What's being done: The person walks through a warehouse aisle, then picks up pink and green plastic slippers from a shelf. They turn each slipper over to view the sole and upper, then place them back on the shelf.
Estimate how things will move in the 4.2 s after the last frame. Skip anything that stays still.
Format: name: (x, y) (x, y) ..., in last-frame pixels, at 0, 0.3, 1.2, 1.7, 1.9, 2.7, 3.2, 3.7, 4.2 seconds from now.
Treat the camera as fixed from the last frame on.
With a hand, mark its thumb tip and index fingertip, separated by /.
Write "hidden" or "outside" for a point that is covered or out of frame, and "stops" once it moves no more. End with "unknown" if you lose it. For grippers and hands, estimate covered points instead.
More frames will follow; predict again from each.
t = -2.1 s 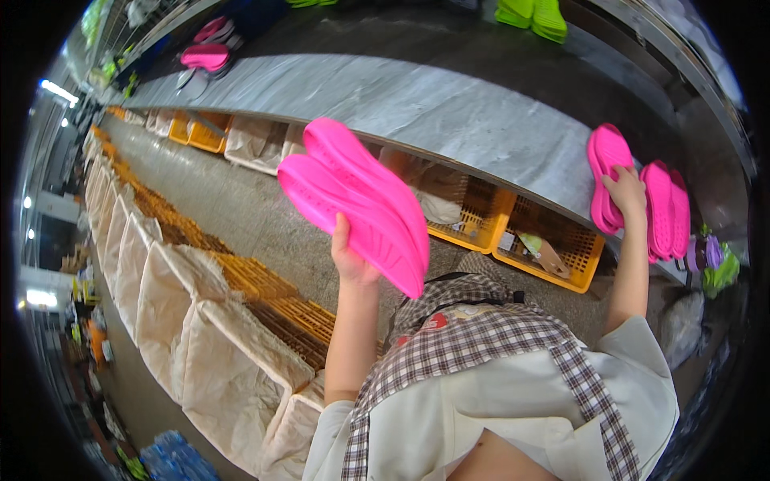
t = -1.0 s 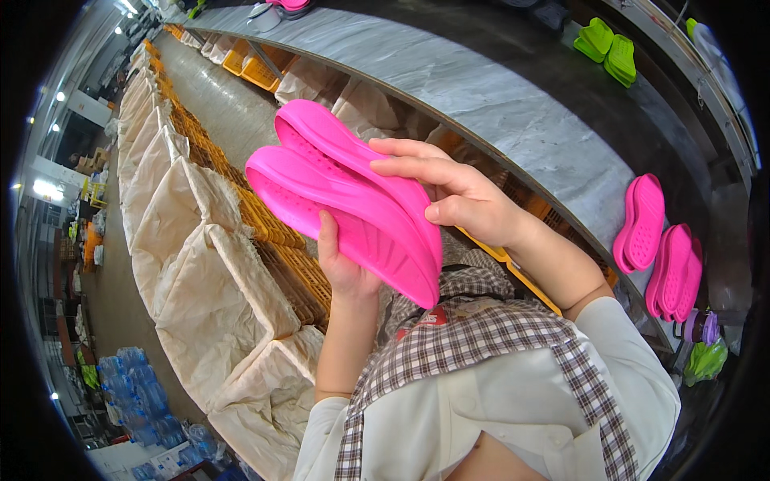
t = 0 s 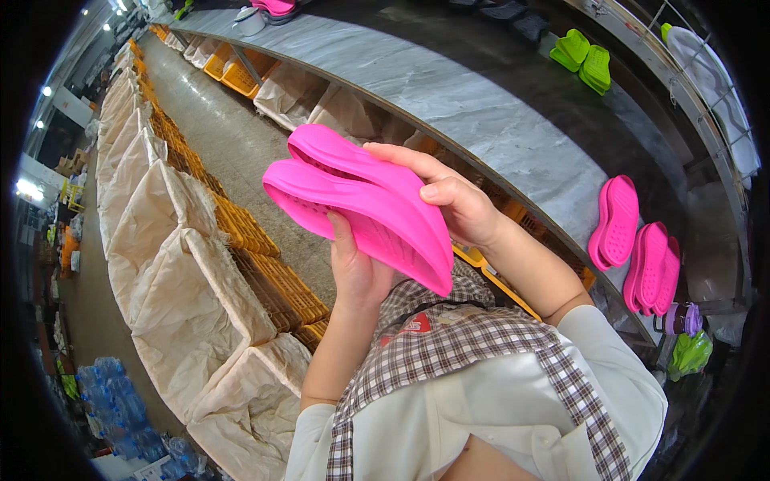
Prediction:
pink slipper sole: (355, 219) (358, 214) (347, 201) (372, 200) (374, 200) (341, 171) (368, 187) (372, 194) (371, 186)
pink slipper sole: (373, 174) (355, 172) (346, 171) (410, 192) (411, 193) (371, 168) (370, 169) (379, 175) (369, 161)
left hand: (325, 214)/(358, 178) (340, 213)/(357, 178) (358, 189)/(380, 170) (363, 201)/(384, 191) (365, 204)/(384, 196) (362, 205)/(333, 174) (356, 211)/(351, 179) (357, 205)/(354, 178) (352, 206)/(350, 174)
right hand: (425, 191)/(370, 150) (433, 185)/(385, 143) (434, 196)/(408, 176) (427, 156)/(398, 163) (427, 156)/(400, 162) (412, 200)/(403, 170) (427, 185)/(402, 173) (427, 188)/(401, 180) (428, 188)/(402, 171)

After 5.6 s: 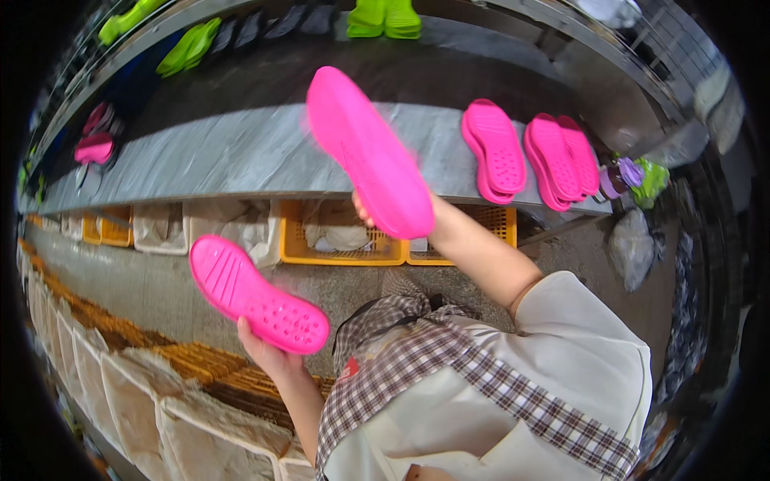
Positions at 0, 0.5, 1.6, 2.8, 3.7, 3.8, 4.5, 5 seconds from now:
pink slipper sole: (256, 298) (241, 303) (120, 327) (121, 335) (134, 333) (131, 328) (128, 309) (128, 300)
pink slipper sole: (368, 156) (459, 146) (450, 154) stops
pink slipper sole: (96, 117) (96, 117) (96, 117) (69, 212) (105, 111) (104, 111) (95, 119) (95, 119)
pink slipper sole: (94, 147) (94, 147) (94, 147) (94, 147) (94, 147) (94, 147) (97, 137) (91, 114)
left hand: (240, 317)/(250, 295) (231, 323)/(231, 305) (116, 341)/(119, 335) (116, 349)/(116, 351) (129, 346)/(127, 349) (126, 341)/(125, 345) (122, 320)/(121, 325) (121, 311)/(121, 316)
right hand: (379, 166)/(362, 184) (476, 142)/(476, 141) (115, 133)/(121, 132) (61, 169)/(64, 172) (118, 98)/(121, 99) (114, 96)/(118, 97) (110, 119)/(114, 120) (90, 92)/(92, 95)

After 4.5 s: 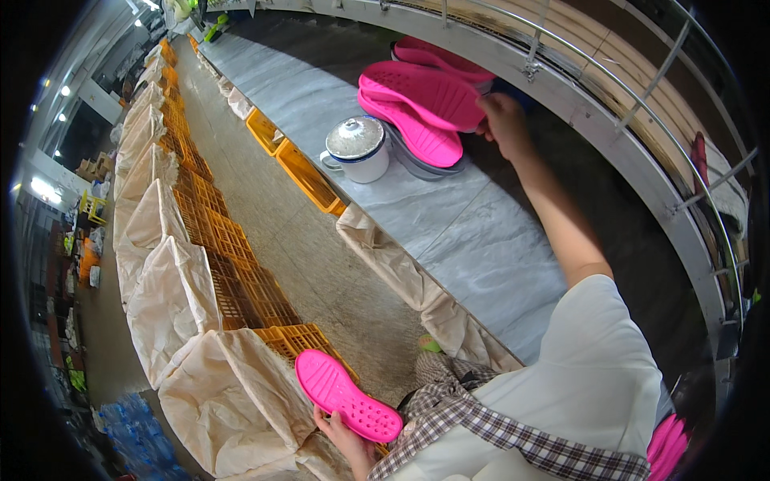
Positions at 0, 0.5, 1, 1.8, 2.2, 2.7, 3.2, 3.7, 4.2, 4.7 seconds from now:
pink slipper sole: (346, 398) (353, 390) (355, 388) (341, 408) (335, 426) (349, 459) outside outside outside outside
pink slipper sole: (423, 93) (444, 48) stops
pink slipper sole: (415, 130) (415, 130) (415, 130) (409, 116) (454, 120) outside outside outside outside outside
left hand: (334, 413)/(317, 403) (339, 404)/(323, 394) (344, 402)/(328, 393) (333, 421)/(317, 415) (331, 440)/(313, 432) (365, 471)/(356, 459) outside outside/(564, 474) outside/(567, 467) outside
right hand: (476, 99)/(478, 107) (512, 31)/(503, 39) (517, 62)/(519, 68) (463, 123)/(471, 126) (509, 121)/(504, 121) (475, 465)/(477, 461) outside outside outside outside

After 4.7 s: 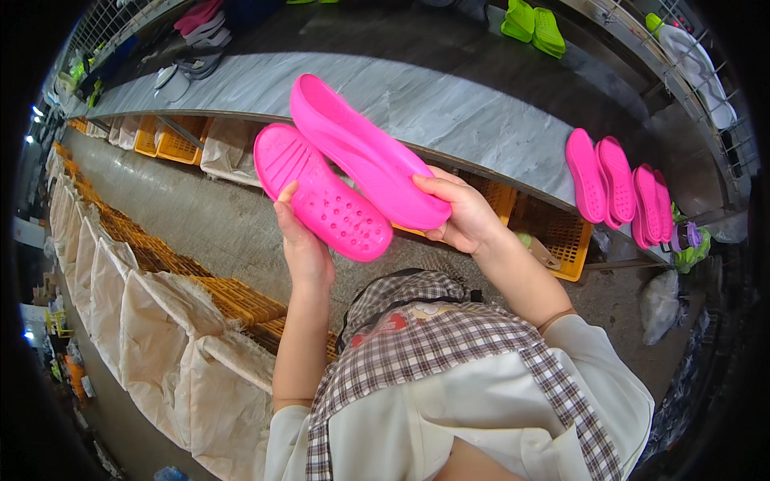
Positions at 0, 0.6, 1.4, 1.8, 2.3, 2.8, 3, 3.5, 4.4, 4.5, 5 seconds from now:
pink slipper sole: (319, 195) (326, 212) (381, 201) (370, 206) (337, 229) (298, 224) (305, 228) (348, 247) (252, 257) (240, 264) (176, 274)
pink slipper sole: (367, 154) (380, 163) (595, 168) stops
thin red pen: hidden hidden hidden hidden hidden hidden (478, 151) (388, 191) hidden hidden hidden
left hand: (273, 202)/(301, 179) (297, 216)/(305, 201) (373, 234)/(341, 196) (375, 245)/(335, 207) (350, 258)/(304, 218) (303, 246)/(273, 219) (303, 244)/(282, 218) (342, 257)/(327, 221) (252, 269)/(242, 254) (241, 276)/(232, 261) (189, 283)/(183, 277)
right hand: (417, 177)/(396, 172) (437, 188)/(415, 177) (616, 187)/(622, 192) (449, 273)/(444, 272) (382, 300)/(382, 304) (418, 270)/(416, 268) (446, 161)/(456, 196) (340, 205)/(356, 200) (395, 302)/(395, 302) (381, 305)/(378, 300) (236, 258)/(235, 248)

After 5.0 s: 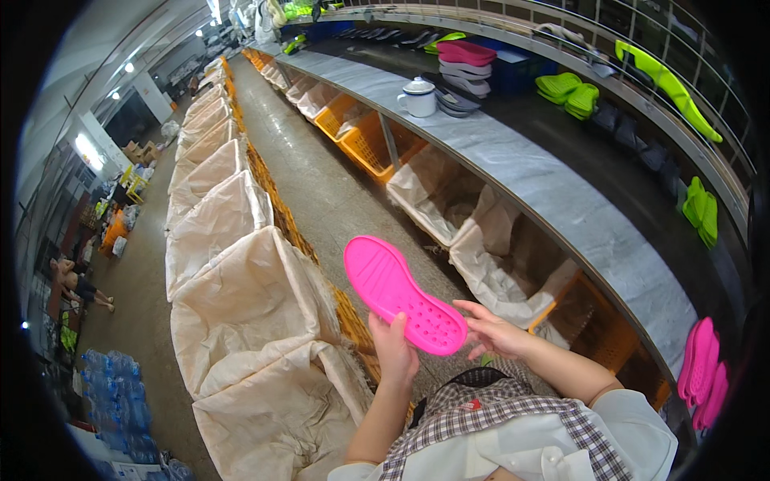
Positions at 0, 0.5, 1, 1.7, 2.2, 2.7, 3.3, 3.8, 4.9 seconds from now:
pink slipper sole: (403, 298) (457, 137) (454, 92) stops
neon green slipper sole: (709, 218) (709, 218) (709, 218) (709, 218) (709, 218) (709, 218) (714, 242) (542, 304) (545, 336)
neon green slipper sole: (703, 226) (703, 226) (703, 226) (703, 226) hidden hidden (699, 246) (565, 283) (574, 317)
left hand: (402, 311)/(386, 297) (397, 260)/(385, 255) (389, 283)/(383, 283) (436, 340)/(434, 337) (523, 353)/(518, 351) (545, 372)/(540, 371) (543, 357)/(535, 349) (549, 307)/(526, 285) (547, 324)/(538, 298)
right hand: (469, 318)/(456, 304) (484, 177)/(483, 161) (464, 104)/(468, 105) (637, 231)/(634, 231) (708, 259)/(706, 259) (706, 234)/(704, 233) (709, 285)/(708, 277) (585, 365)/(600, 326) (613, 372)/(606, 333)

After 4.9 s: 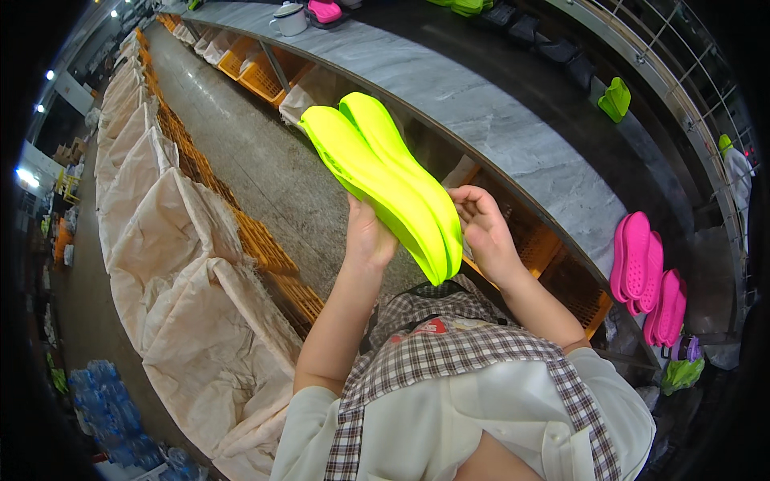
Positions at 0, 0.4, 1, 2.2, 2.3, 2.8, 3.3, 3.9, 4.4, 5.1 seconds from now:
neon green slipper sole: (375, 198) (390, 193) (394, 188) (400, 195) (400, 195) (393, 206) (390, 207) (381, 216) (378, 207) (371, 197)
neon green slipper sole: (407, 174) (424, 162) (433, 159) (447, 138) (446, 138) (443, 185) (450, 178) (431, 181) (417, 173) (409, 166)
left hand: (371, 183)/(370, 163) (402, 198)/(378, 167) (414, 207)/(379, 168) (409, 222)/(388, 185) (409, 223)/(385, 184) (391, 202)/(409, 187) (388, 208)/(403, 195) (385, 206)/(404, 194) (388, 204)/(397, 188) (380, 208)/(382, 184)
right hand: (459, 233)/(450, 190) (452, 215)/(440, 184) (448, 218)/(442, 183) (435, 250)/(438, 174) (435, 250)/(438, 174) (453, 195)/(438, 175) (468, 215)/(445, 182) (458, 239)/(442, 195) (454, 247)/(437, 202) (441, 251)/(436, 199)

